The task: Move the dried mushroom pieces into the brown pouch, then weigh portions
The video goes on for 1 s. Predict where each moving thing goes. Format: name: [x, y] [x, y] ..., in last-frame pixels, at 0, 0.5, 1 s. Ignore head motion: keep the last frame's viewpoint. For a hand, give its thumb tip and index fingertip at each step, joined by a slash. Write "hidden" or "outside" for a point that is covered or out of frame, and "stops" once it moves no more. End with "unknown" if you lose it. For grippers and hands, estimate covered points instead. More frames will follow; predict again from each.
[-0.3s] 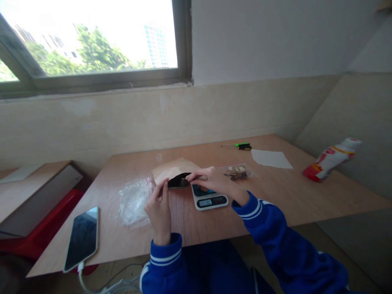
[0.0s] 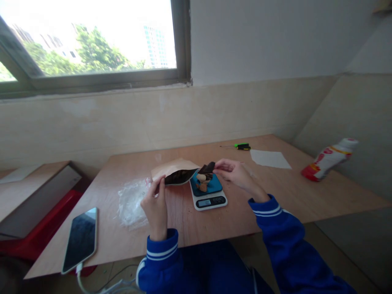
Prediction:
dark dried mushroom piece: [209, 167] [215, 181] [204, 164]
right hand: [212, 174]/[211, 171] [219, 183]/[220, 182] [208, 166]/[207, 166]

